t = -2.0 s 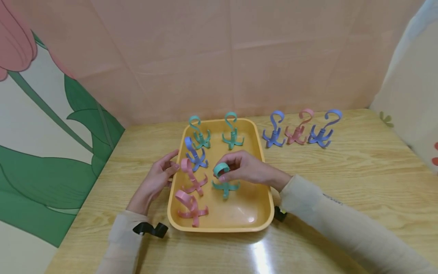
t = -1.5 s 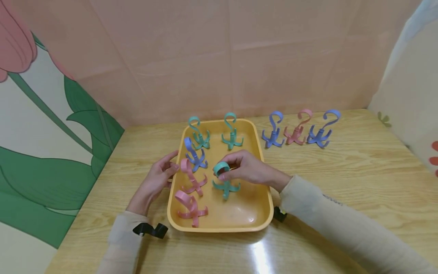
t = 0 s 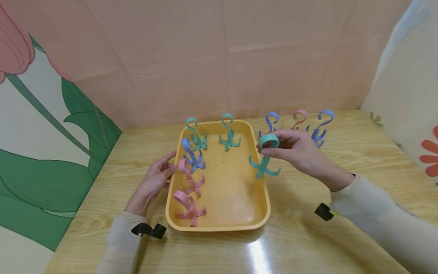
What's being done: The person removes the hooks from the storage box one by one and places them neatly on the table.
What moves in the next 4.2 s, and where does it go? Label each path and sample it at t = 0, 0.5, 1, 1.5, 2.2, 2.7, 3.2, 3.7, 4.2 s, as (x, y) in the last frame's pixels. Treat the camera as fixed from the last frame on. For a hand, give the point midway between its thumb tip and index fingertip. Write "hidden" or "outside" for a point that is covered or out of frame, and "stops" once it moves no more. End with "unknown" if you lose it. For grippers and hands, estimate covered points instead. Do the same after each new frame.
teal plastic claw hook: (265, 158) (292, 154) (322, 149) (341, 143) (341, 134) stops
right hand: (272, 150) (300, 146) (331, 138) (350, 131) (349, 122) (350, 121) (351, 121) (360, 106) (337, 101)

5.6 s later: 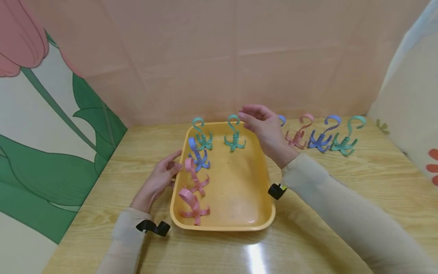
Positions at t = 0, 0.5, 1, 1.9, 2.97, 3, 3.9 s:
right hand: (249, 111) (244, 111) (239, 122) (238, 127) (237, 130) (237, 130) (234, 121)

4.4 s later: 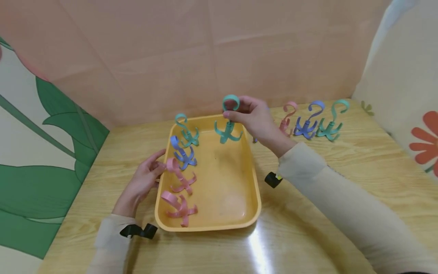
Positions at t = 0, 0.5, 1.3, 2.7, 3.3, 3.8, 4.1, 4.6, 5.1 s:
teal plastic claw hook: (229, 123) (261, 124) (327, 127) (365, 125) (359, 125) (357, 126) (356, 125) (358, 126) (359, 121)
right hand: (232, 109) (266, 113) (339, 118) (378, 111) (371, 112) (369, 112) (370, 113) (380, 110) (387, 99)

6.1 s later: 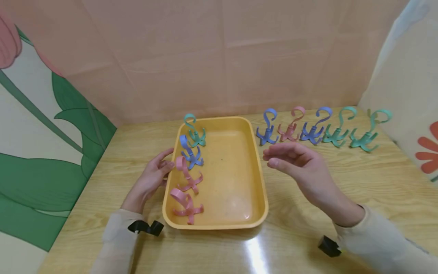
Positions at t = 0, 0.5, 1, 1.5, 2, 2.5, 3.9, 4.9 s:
pink plastic claw hook: (188, 206) (188, 206) (188, 206) (188, 206) (188, 206) (185, 204) (190, 207) (203, 198)
right hand: (279, 156) (229, 181) (200, 188) (186, 194) (185, 198) (181, 201) (188, 200) (199, 192)

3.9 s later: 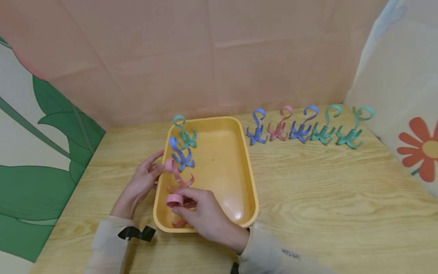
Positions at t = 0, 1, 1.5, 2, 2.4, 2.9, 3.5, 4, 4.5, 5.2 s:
pink plastic claw hook: (180, 210) (192, 202) (210, 189) (229, 177) (241, 166) (261, 151) (271, 146) (262, 148) (258, 150) (256, 150)
right hand: (178, 203) (188, 195) (213, 181) (234, 166) (250, 154) (272, 137) (282, 132) (272, 134) (268, 137) (266, 139)

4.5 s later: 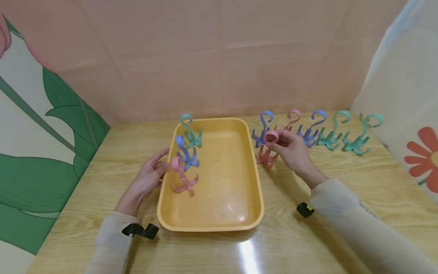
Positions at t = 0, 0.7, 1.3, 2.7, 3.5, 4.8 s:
right hand: (275, 140) (273, 141) (275, 139) (235, 147) (189, 163) (184, 166)

